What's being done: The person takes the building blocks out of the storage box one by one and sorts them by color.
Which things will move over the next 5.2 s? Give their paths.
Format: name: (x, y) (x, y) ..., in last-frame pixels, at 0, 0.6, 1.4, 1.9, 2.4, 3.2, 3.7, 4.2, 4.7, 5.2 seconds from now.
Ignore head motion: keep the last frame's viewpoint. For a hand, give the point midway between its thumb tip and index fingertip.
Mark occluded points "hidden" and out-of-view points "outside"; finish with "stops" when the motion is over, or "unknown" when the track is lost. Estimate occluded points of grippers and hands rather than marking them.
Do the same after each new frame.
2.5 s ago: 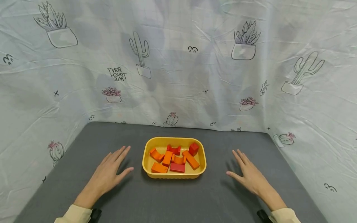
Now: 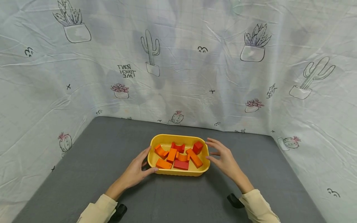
red rectangular block: (197, 147) (197, 147) (197, 147) (196, 148) (196, 148) (196, 148) (197, 143) (204, 138) (212, 137) (218, 138)
right hand: (204, 152) (196, 146) (194, 147) (193, 149) (193, 149) (193, 148) (196, 141) (205, 136) (216, 134) (222, 136)

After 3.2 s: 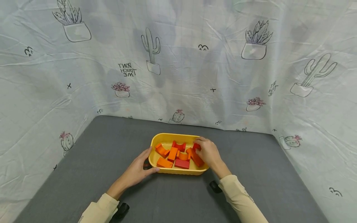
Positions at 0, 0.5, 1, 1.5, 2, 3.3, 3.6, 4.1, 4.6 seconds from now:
red rectangular block: (197, 147) (198, 142) (205, 137) (213, 136) (219, 137) (218, 146) stops
right hand: (193, 147) (197, 141) (206, 135) (217, 133) (223, 135) (223, 145) stops

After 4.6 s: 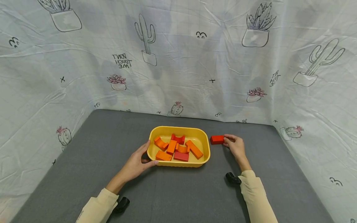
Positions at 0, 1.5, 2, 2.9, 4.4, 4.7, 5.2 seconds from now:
red arch block: (178, 139) (178, 139) (178, 139) (178, 139) (178, 137) (181, 135) (185, 134)
right hand: (224, 137) (205, 131) (194, 134) (180, 139) (181, 137) (183, 135) (188, 133)

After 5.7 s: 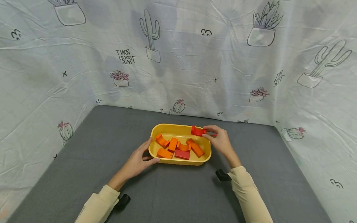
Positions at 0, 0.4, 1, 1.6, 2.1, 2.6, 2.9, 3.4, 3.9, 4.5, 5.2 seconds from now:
red arch block: (199, 131) (209, 131) (223, 132) (233, 136) (233, 141) stops
right hand: (202, 132) (212, 131) (227, 133) (237, 137) (236, 141) (236, 141) (236, 141) (236, 142) (235, 140) (227, 139) (211, 143)

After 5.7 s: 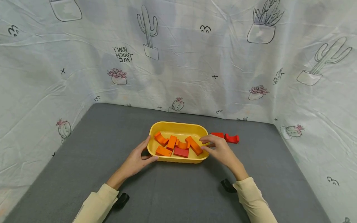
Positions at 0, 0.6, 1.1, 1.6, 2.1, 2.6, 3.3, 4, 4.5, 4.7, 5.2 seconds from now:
red rectangular block: (181, 152) (181, 152) (181, 152) (181, 152) (182, 152) (188, 150) (193, 149) (199, 144) (209, 142) (215, 140) (224, 136)
right hand: (199, 146) (187, 153) (184, 155) (181, 154) (181, 154) (188, 151) (193, 149) (201, 146) (212, 145) (217, 142) (229, 138)

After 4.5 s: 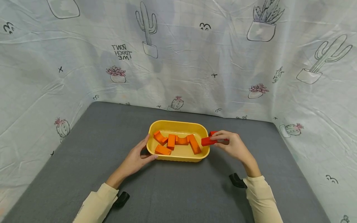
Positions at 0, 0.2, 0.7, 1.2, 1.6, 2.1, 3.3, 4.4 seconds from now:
red rectangular block: (209, 141) (214, 138) (224, 134) (237, 136) (246, 137) (247, 141) stops
right hand: (212, 143) (217, 141) (229, 137) (241, 137) (250, 136) (251, 141) (248, 143) (236, 136)

